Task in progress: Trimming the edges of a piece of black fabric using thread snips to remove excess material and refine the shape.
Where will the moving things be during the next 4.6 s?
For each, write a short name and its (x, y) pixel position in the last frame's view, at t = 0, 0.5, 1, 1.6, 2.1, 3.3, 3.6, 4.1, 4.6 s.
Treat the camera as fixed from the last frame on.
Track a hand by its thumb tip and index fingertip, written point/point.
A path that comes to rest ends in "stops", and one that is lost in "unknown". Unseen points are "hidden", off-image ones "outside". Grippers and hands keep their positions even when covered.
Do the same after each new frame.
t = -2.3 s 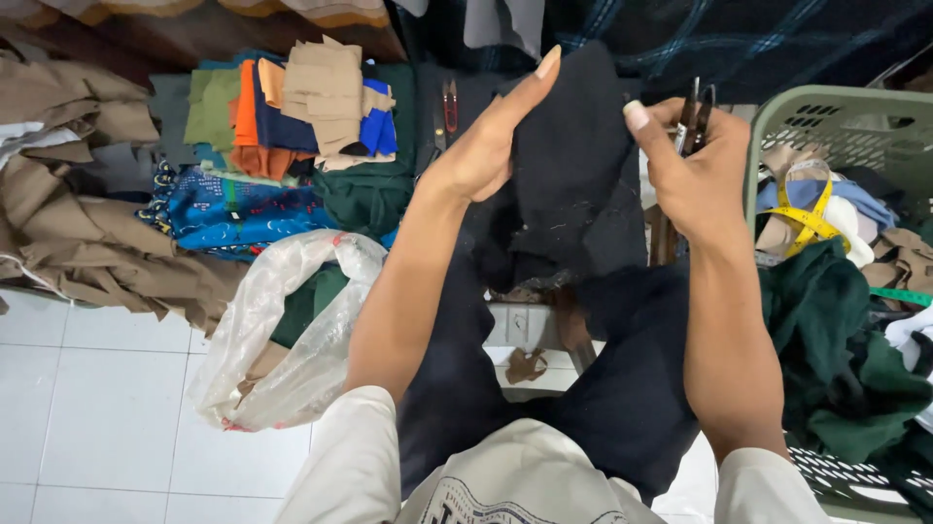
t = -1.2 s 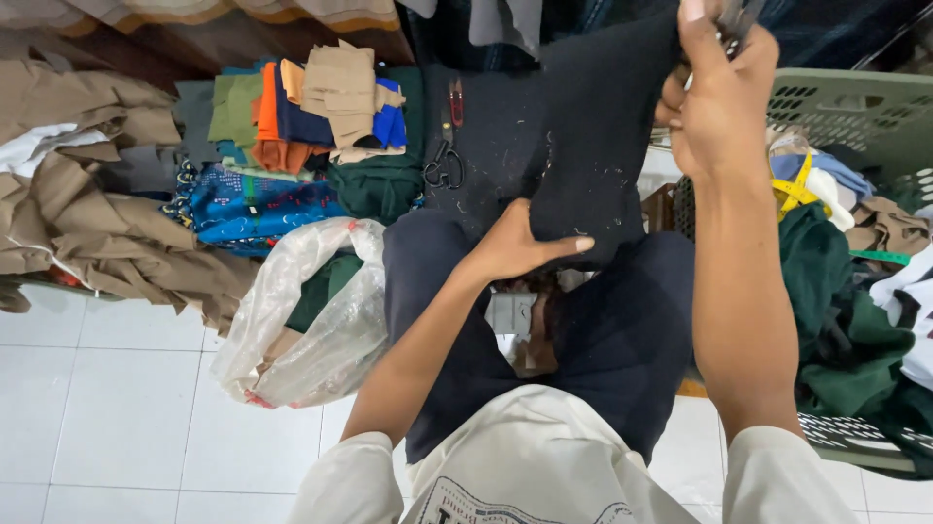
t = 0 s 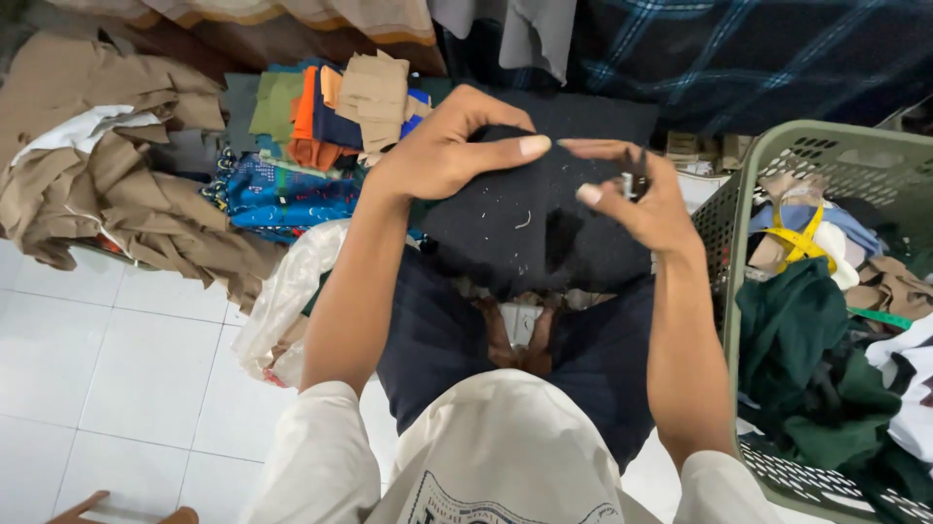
black fabric piece: (518, 211) (458, 113) (494, 108) (523, 147) (535, 137) (466, 137) stops
dark metal thread snips: (634, 175) (577, 174) (621, 153) (573, 108) (608, 87) (586, 174) (589, 181) (606, 171) (604, 177)
left hand: (546, 141)/(514, 177) (387, 3)/outside unknown
right hand: (581, 187)/(576, 163) (553, 197)/(572, 194) (579, 155)/(599, 152) (542, 95)/(556, 118) (577, 66)/(585, 94) (526, 183)/(541, 164) (531, 180)/(543, 163) (560, 157)/(557, 174) (547, 165)/(548, 166)

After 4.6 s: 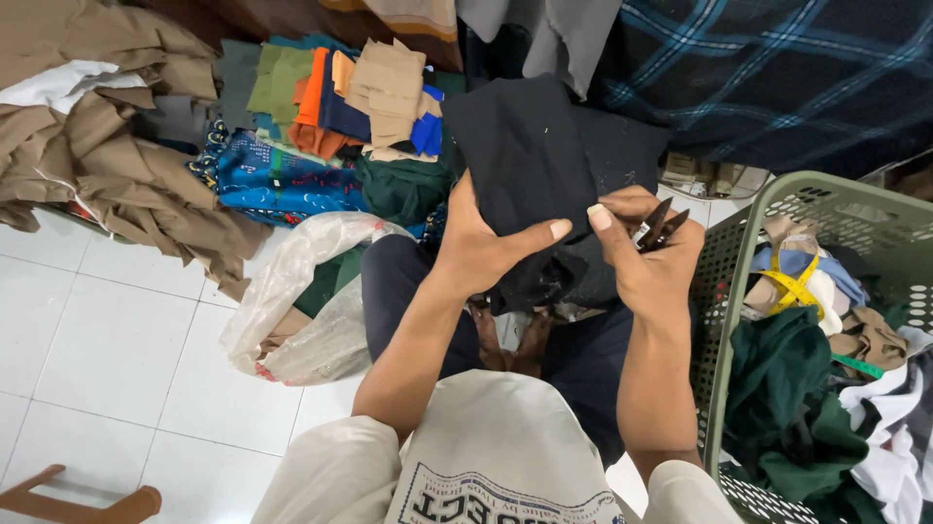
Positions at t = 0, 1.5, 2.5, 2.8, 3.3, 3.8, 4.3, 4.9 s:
black fabric piece: (525, 172) (541, 183) (534, 181) (536, 178) (543, 180) (548, 181) (547, 181) (555, 181)
dark metal thread snips: (656, 229) (651, 243) (637, 262) (635, 256) (640, 261) (641, 268) (638, 269) (676, 263)
left hand: (555, 233)/(521, 146) (593, 240)/(551, 147) (597, 254)/(551, 160) (607, 245)/(576, 181) (611, 241)/(576, 162) (615, 252)/(570, 162) (617, 246)/(571, 162) (620, 265)/(575, 181)
right hand: (597, 208)/(598, 209) (633, 246)/(621, 210) (667, 251)/(639, 220) (651, 254)/(619, 259) (652, 253)/(633, 232) (652, 252)/(635, 238) (652, 258)/(630, 237) (633, 237)/(638, 260)

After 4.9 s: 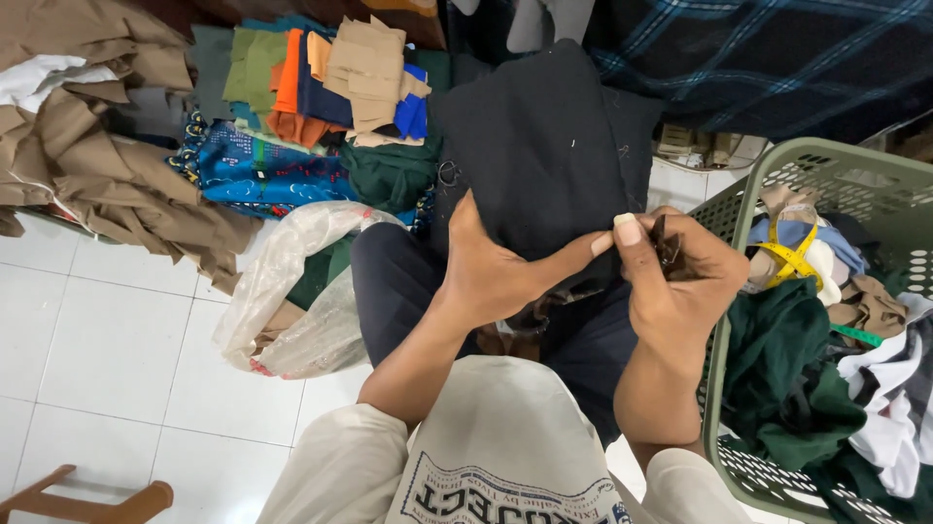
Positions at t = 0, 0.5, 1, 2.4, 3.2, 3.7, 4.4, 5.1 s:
black fabric piece: (536, 163) (523, 163) (512, 159) (535, 161) (520, 149) stops
dark metal thread snips: (666, 245) (686, 235) (715, 201) (659, 225) (620, 255) (619, 271) stops
left hand: (607, 251)/(556, 162) (593, 236)/(544, 144) (587, 221)/(541, 157) (594, 215)/(568, 165) (605, 232)/(567, 171) (595, 265)/(566, 201) (601, 266)/(574, 196) (601, 266)/(574, 198)
right hand: (621, 219)/(627, 243) (651, 200)/(641, 218) (679, 174)/(685, 177) (619, 199)/(608, 198) (639, 238)/(635, 199) (634, 247)/(629, 216) (631, 252)/(635, 222) (633, 252)/(630, 226)

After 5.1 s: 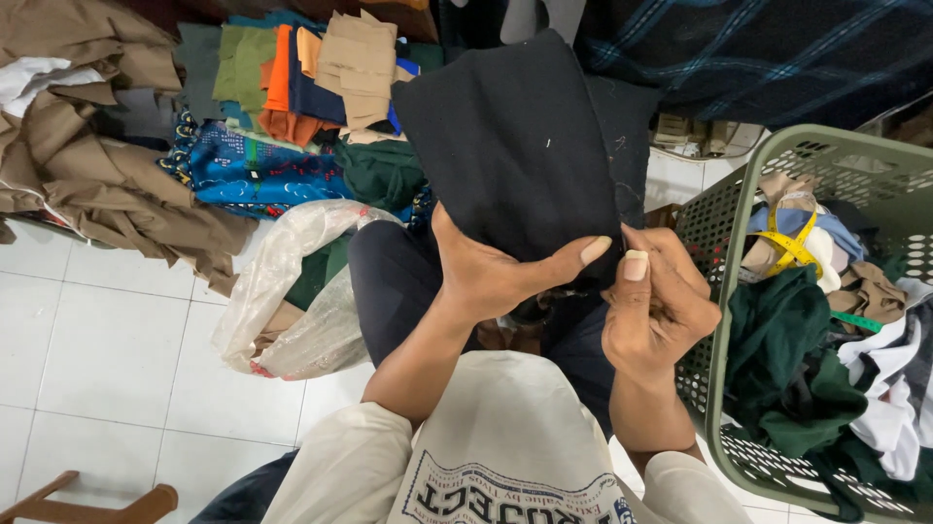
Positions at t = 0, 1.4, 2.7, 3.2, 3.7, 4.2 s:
black fabric piece: (513, 150) (519, 150) (525, 151) (528, 151) stops
left hand: (599, 264)/(571, 196) (607, 267)/(578, 201) (612, 270)/(581, 205) stops
right hand: (632, 249)/(628, 223) (633, 249)/(629, 214) (639, 236)/(637, 206) (640, 227)/(642, 193) (649, 223)/(647, 187) (645, 221)/(647, 189)

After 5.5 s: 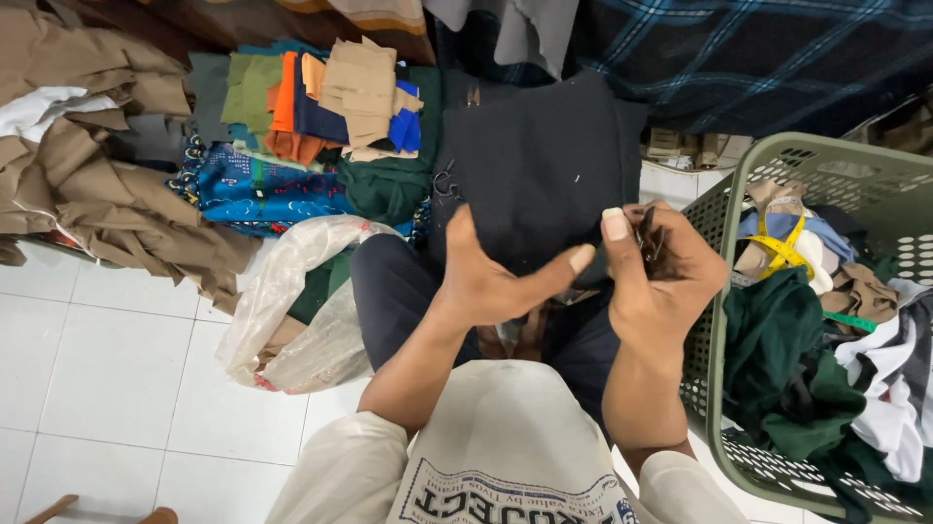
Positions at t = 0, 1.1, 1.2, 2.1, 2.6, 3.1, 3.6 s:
black fabric piece: (542, 175) (533, 164) (536, 164) (539, 166) (538, 168) (564, 201) (550, 244)
dark metal thread snips: (652, 242) (623, 247) (619, 250) (614, 260) (623, 253) (658, 238) (644, 240)
left hand: (592, 260)/(570, 205) (590, 229)/(553, 185) (590, 229)/(555, 191) (605, 227)/(571, 194) (603, 230)/(574, 197) (545, 232)/(539, 182) (561, 211)/(573, 208)
right hand: (611, 213)/(616, 229) (656, 220)/(625, 185) (651, 224)/(623, 188) (641, 226)/(629, 195) (658, 227)/(627, 204) (630, 211)/(623, 236) (604, 215)/(599, 223)

